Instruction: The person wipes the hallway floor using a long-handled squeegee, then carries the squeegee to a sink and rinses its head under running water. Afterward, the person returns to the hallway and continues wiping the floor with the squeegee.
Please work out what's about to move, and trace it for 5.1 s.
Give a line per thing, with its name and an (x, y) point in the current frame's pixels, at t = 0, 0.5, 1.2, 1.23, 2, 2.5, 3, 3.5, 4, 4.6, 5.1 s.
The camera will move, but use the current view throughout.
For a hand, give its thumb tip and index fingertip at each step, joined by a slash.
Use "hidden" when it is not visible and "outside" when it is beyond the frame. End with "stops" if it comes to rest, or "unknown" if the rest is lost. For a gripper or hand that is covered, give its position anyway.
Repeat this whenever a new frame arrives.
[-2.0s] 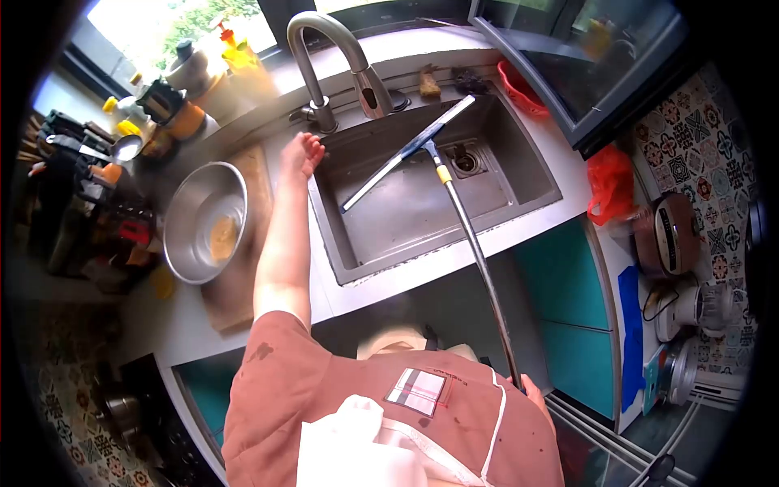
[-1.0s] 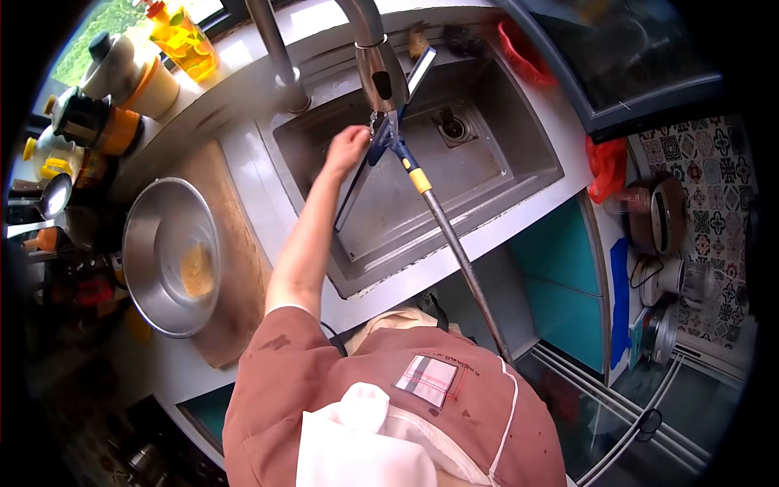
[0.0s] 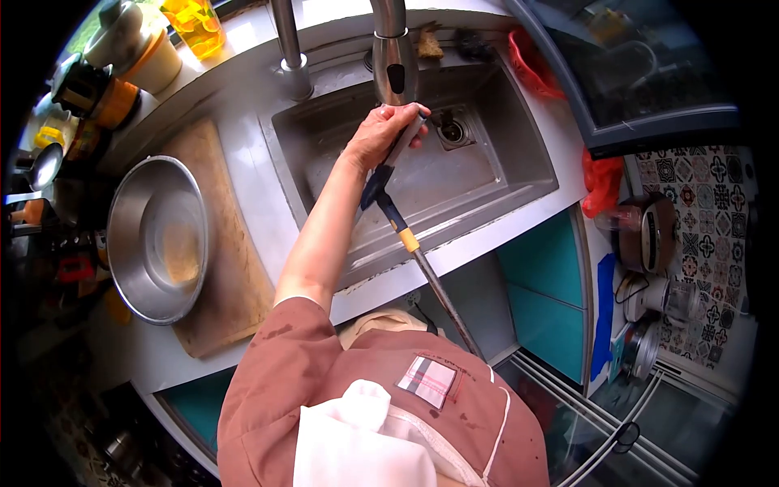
long-handled squeegee: (431, 275) (428, 268) (499, 219) (494, 223) (475, 274) (461, 278) (449, 272) (420, 271) (418, 289) (450, 272) (474, 290)
left hand: (415, 108)/(423, 120) (371, 159)/(381, 173) (385, 159)/(393, 179) (386, 157)/(394, 179) (400, 132)/(403, 133) (339, 132)/(352, 134) (300, 143)/(316, 141) (370, 152)/(358, 133) (399, 142)/(418, 152) (250, 70)/(245, 68) (349, 170)/(345, 162)
right hand: (517, 406)/(513, 404) (513, 409)/(507, 410) (501, 415)/(502, 410) (501, 414)/(501, 409) (530, 398)/(536, 394) (517, 409)/(522, 407) (501, 393)/(508, 392) (487, 403)/(495, 403) (495, 424)/(506, 425) (490, 404)/(498, 409) (488, 409)/(498, 409)

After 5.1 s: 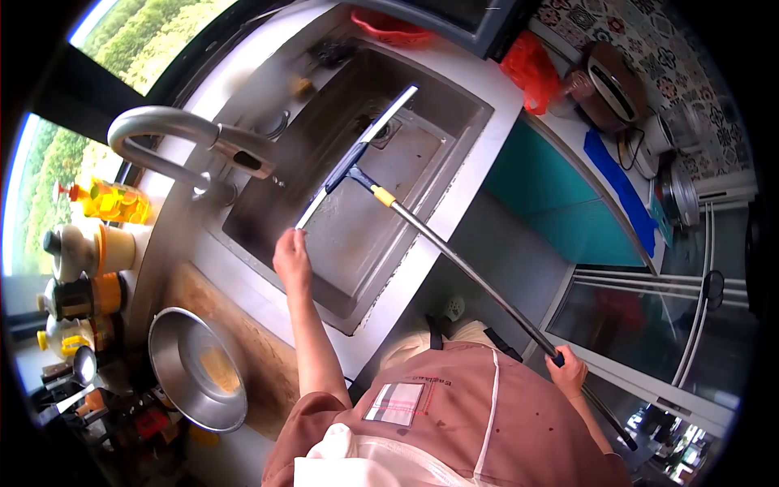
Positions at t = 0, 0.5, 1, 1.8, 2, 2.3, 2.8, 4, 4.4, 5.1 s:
long-handled squeegee: (460, 262) (506, 315) (536, 373) (617, 445) (625, 453) (634, 461) (655, 447) (698, 361) (708, 328) (716, 279)
left hand: (296, 233)/(291, 228) (473, 256)/(474, 258) (567, 254)/(564, 249) unknown
right hand: (549, 357)/(558, 352) (548, 382)/(554, 373) (535, 392)/(542, 388) unknown

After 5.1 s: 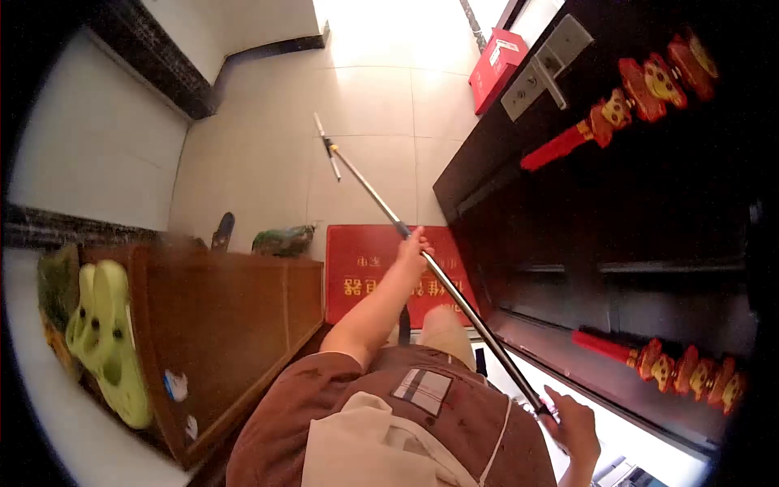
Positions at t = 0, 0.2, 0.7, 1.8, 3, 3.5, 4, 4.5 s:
long-handled squeegee: (407, 234) (401, 182) (365, 45) outside outside outside outside outside
left hand: (421, 228)/(420, 238) (381, 176)/(378, 184) (294, 105)/(293, 114) outside outside outside outside outside
right hand: (544, 419)/(551, 389) (588, 303)/(589, 268) outside outside outside outside outside outside

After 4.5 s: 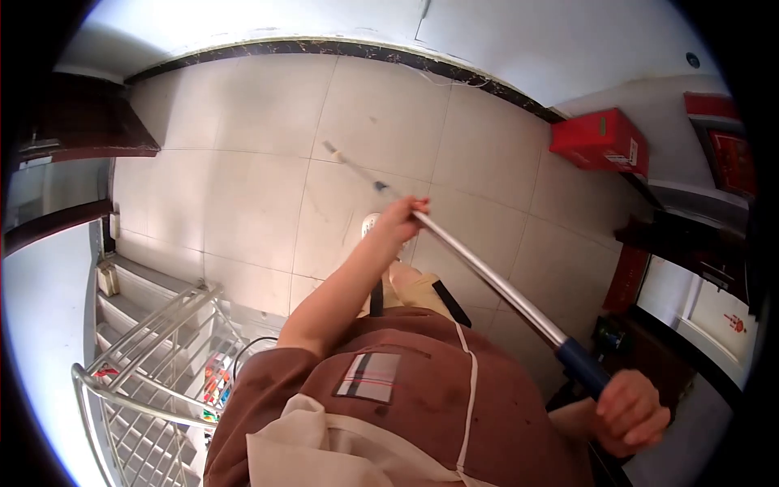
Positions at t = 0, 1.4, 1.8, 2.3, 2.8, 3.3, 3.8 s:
long-handled squeegee: (420, 215) (359, 134) (273, 92) (191, 144) (171, 224) (336, 192) (413, 218)
left hand: (420, 201)/(423, 199) (416, 161)/(419, 163) (344, 109)/(349, 110) (267, 148)/(274, 145) (228, 218)/(235, 216) (394, 210)/(399, 213) (437, 230)/(440, 232)
right hand: (653, 434)/(627, 434) (227, 286)/(263, 312) (100, 153)/(146, 198) (50, 272)/(75, 273) (95, 256)/(111, 265) outside outside/(442, 479)

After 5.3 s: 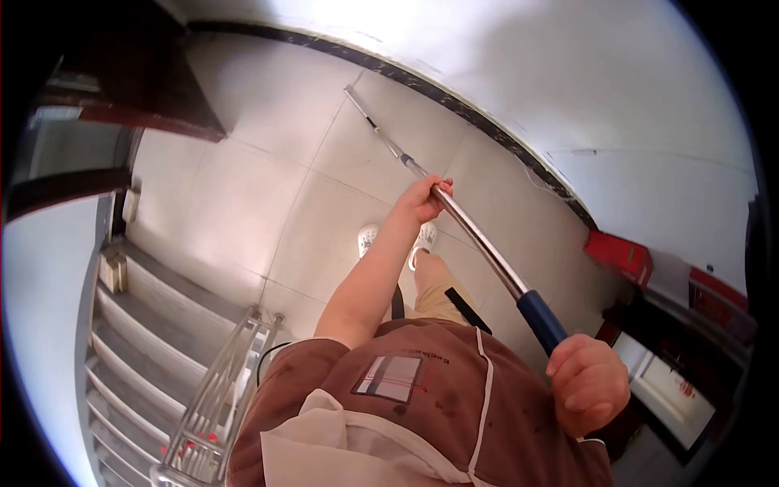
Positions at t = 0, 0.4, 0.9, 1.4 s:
long-handled squeegee: (436, 191) (383, 232) (458, 95) (361, 36)
left hand: (445, 183)/(447, 182) (390, 224)/(395, 222) (445, 106)/(448, 105) (392, 47)/(392, 43)
right hand: (599, 409)/(577, 400) (647, 361)/(634, 358) (729, 174)/(713, 191) outside/(593, 23)

